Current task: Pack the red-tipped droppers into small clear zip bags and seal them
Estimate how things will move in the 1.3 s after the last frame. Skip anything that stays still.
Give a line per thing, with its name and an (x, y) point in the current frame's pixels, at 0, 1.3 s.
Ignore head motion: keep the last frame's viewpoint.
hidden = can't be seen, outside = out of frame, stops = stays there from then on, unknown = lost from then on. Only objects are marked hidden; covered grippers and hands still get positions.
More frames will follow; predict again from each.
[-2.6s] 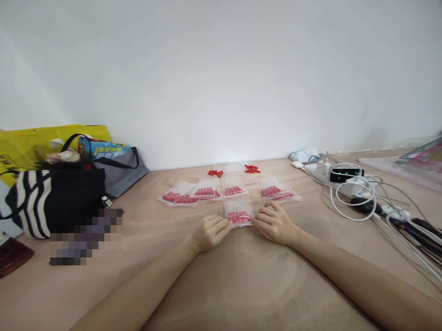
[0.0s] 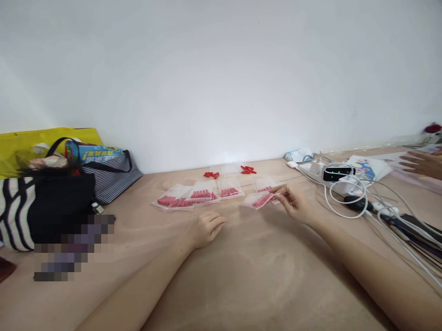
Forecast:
clear zip bag of red-tipped droppers: (258, 200) (245, 187)

